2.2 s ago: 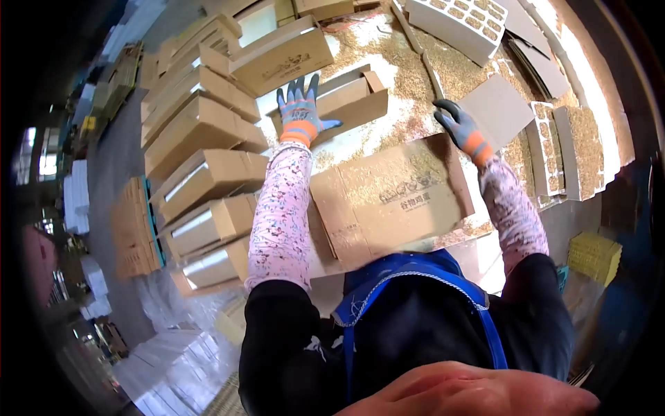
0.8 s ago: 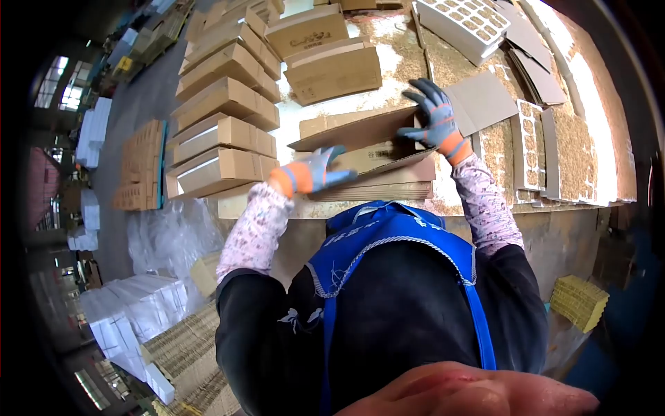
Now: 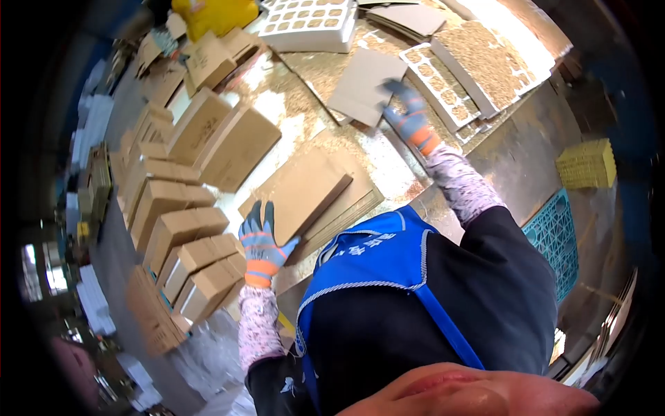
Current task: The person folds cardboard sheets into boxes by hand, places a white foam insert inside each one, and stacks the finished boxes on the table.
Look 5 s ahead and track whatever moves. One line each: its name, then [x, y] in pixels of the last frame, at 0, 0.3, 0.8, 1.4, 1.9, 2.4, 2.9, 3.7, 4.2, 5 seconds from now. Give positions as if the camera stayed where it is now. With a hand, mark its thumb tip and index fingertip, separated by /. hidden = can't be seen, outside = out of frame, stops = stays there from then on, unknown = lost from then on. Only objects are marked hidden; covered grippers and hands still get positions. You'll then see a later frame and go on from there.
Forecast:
brown cardboard box: [298, 194] [296, 187] [313, 176] [298, 185] [289, 199] [288, 199] [290, 200] [285, 199] [264, 191] [286, 207]
white foam tray with husks: [478, 64] [473, 72] [462, 93] [338, 146] hidden hidden hidden hidden [245, 171] [272, 189]
gray cardboard liner sheet: [366, 86] [366, 86] [366, 86] [366, 86] [360, 96] [338, 115] [326, 154] [314, 175] [246, 193] [283, 199]
left hand: [296, 241]/[270, 203] [277, 219]/[250, 185] [282, 198]/[296, 189] [279, 211]/[286, 199] [274, 221]/[280, 213] [272, 220]/[279, 213] [274, 220]/[280, 213] [274, 223]/[277, 213] [321, 213]/[318, 203] [257, 207]/[252, 206]
right hand: [382, 107]/[387, 88] [479, 116]/[492, 104] [473, 115]/[476, 108] [364, 186]/[369, 152] [358, 134]/[372, 130] [358, 138]/[359, 126] [349, 167]/[347, 155] [321, 189]/[315, 178] [301, 186]/[273, 177] [295, 191]/[302, 182]

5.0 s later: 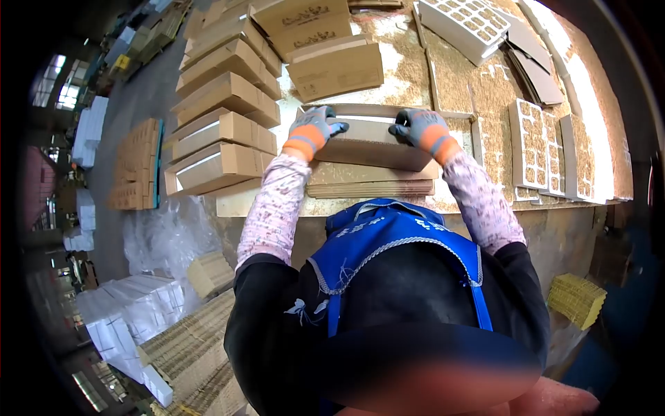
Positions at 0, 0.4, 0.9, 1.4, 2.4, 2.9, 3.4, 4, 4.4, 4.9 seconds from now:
brown cardboard box: [336, 71] [336, 71] [336, 71] [336, 71] [336, 71] [301, 74] [296, 74] [333, 83] [326, 74] [316, 58]
brown cardboard box: [369, 140] [365, 141] [368, 141] [366, 142] [426, 55] [374, 58] [351, 60] [331, 50] [321, 42] [310, 28]
white foam tray with husks: [364, 118] [317, 130] [394, 134] [361, 132] [464, 55] [387, 45] [360, 46] [339, 39] [323, 30] [309, 18]
gray cardboard liner sheet: [369, 132] [381, 144] [391, 148] [367, 146] [386, 81] [393, 59] [365, 55] [340, 46] [323, 35] [308, 22]
left hand: [342, 122]/[335, 119] [381, 149]/[366, 138] [383, 151]/[366, 139] [304, 111]/[298, 96] [303, 54]/[281, 39] [308, 90]/[294, 73] [314, 91]/[297, 79] [311, 86]/[284, 80] [302, 73]/[283, 70] [294, 61]/[278, 71]
right hand: [392, 132]/[399, 130] [394, 133]/[398, 124] [453, 122]/[448, 120] [422, 164]/[414, 145] [484, 86]/[463, 77] [429, 37]/[416, 34] [391, 50]/[391, 34] [379, 54]/[377, 31] [364, 54]/[360, 34] [347, 4]/[337, 14]

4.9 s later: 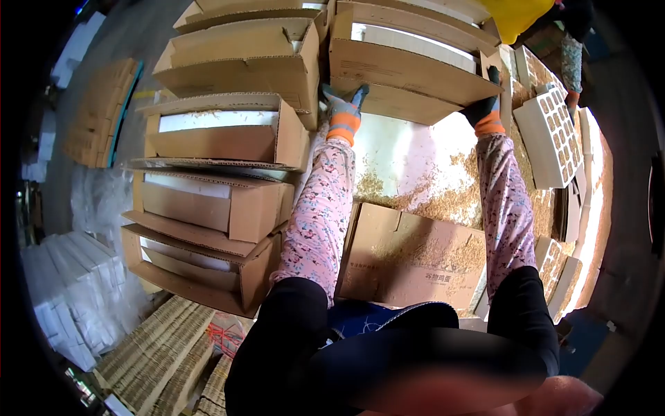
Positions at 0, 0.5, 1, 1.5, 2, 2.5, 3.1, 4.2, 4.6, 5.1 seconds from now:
gray cardboard liner sheet: [414, 46] [414, 60] [414, 60] [416, 54] [414, 52] hidden hidden hidden hidden hidden
brown cardboard box: [412, 257] [412, 257] [412, 257] [412, 257] [412, 257] [415, 256] [438, 274] [437, 287] [437, 285] [439, 276]
left hand: [361, 88]/[323, 84] [369, 115]/[351, 98] [427, 97]/[387, 44] [404, 73]/[396, 40] [396, 71]/[386, 39] [433, 229]/[423, 182] [388, 347]/[363, 323] [421, 368]/[425, 330] [439, 344]/[444, 336] [432, 350]/[465, 320]
right hand: [492, 72]/[465, 69] [500, 220]/[489, 206] [496, 282]/[494, 268] [476, 100]/[486, 73] [479, 87]/[483, 72] [477, 305]/[490, 294] [507, 335]/[510, 328] [487, 341]/[519, 322] [489, 350]/[495, 336] [490, 343]/[496, 334]

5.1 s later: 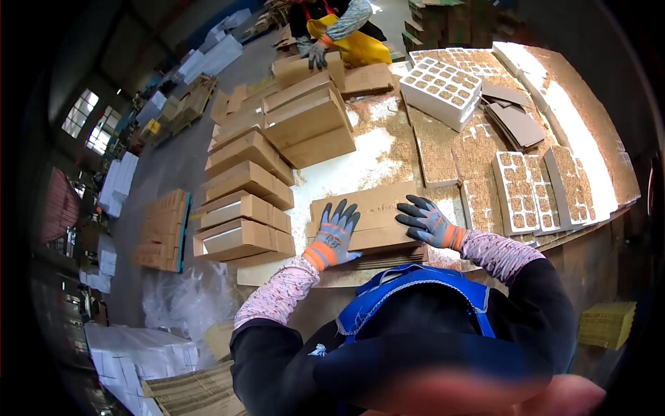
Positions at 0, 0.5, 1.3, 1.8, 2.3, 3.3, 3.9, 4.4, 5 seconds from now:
brown cardboard box: [369, 218] [376, 219] [373, 216] [368, 217] [357, 212] [372, 218] [372, 216] [377, 213] [364, 196]
white foam tray with husks: [516, 192] [516, 192] [515, 226] [513, 227] [461, 199] hidden hidden hidden hidden
gray cardboard liner sheet: [515, 126] [515, 126] [515, 126] [515, 126] [515, 126] [515, 126] [500, 128] [422, 215] [401, 224]
left hand: [361, 257]/[357, 214] [369, 255]/[367, 212] [369, 252]/[365, 211] [360, 247]/[360, 204] [329, 214]/[343, 213] [364, 213]/[366, 214] [361, 212]/[367, 214] [363, 212]/[367, 211] [344, 214]/[360, 207]
right hand: [411, 234]/[400, 218] [476, 219]/[489, 203] [499, 269]/[507, 265] [526, 247]/[521, 244] [465, 232]/[474, 215] [479, 151]/[489, 135] [517, 149]/[522, 136] [434, 231]/[436, 219] [394, 231]/[411, 198]

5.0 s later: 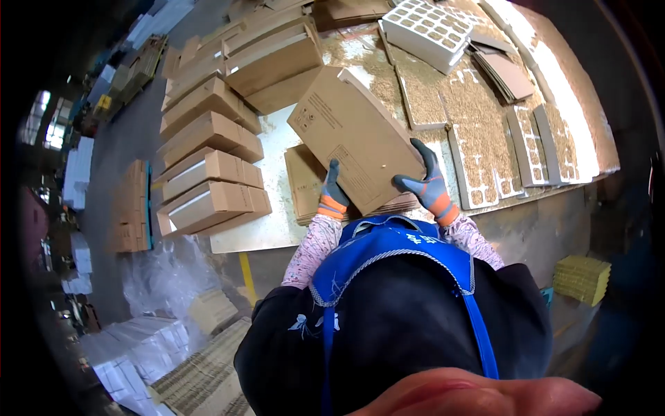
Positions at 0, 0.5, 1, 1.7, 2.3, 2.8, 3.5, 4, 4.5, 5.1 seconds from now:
brown cardboard box: [356, 140] [354, 167] [362, 166] [361, 167] [359, 170] [345, 173] [339, 170] [337, 178] [339, 180] [347, 173]
white foam tray with husks: hidden [364, 166] [363, 156] [374, 159] [360, 162] [342, 166] [339, 167] [332, 175] [343, 178] [350, 172]
gray cardboard liner sheet: [399, 170] [378, 181] [366, 168] [375, 179] [352, 178] [343, 182] [336, 186] [339, 189] [344, 196] [357, 190]
left hand: [332, 162]/[349, 153] [357, 186]/[349, 162] [341, 169]/[331, 163] [378, 172]/[364, 174] [334, 161]/[317, 157] [324, 166]/[308, 163] [323, 165]/[312, 159] [310, 165]/[320, 159] [315, 174]/[318, 164] [355, 201]/[341, 191]
right hand: [399, 181]/[414, 143] [413, 181]/[401, 164] [399, 159]/[397, 146] [388, 174]/[386, 167] [382, 190]/[385, 169] [377, 168]/[371, 158] [368, 176]/[368, 164] [369, 175]/[375, 169] [376, 183]/[381, 179] [368, 180]/[373, 167]

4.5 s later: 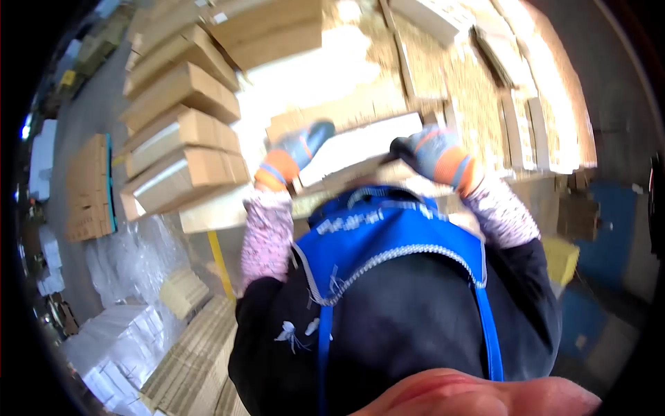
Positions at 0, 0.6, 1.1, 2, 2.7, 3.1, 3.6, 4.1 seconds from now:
brown cardboard box: [353, 148] [361, 141] [368, 150] [359, 145] [351, 133] [290, 58] stops
white foam tray with husks: [359, 146] [364, 139] [371, 146] [349, 134] [348, 120] [288, 48] [292, 51] hidden
gray cardboard liner sheet: [364, 167] [380, 163] [387, 171] [374, 153] [354, 134] [287, 53] [292, 47] [292, 47]
left hand: [324, 139]/[323, 128] [368, 172]/[350, 160] [364, 180]/[346, 170] [300, 132]/[291, 126] [304, 143]/[294, 131] [248, 69]/[246, 65] [234, 83]/[240, 79] [323, 188]/[297, 176]
right hand: [402, 155]/[405, 150] [386, 151]/[389, 136] [397, 169]/[396, 160] [413, 127]/[405, 117] [418, 120]/[407, 114] [337, 45]/[335, 40] [360, 44]/[354, 52] [416, 165]/[416, 148]

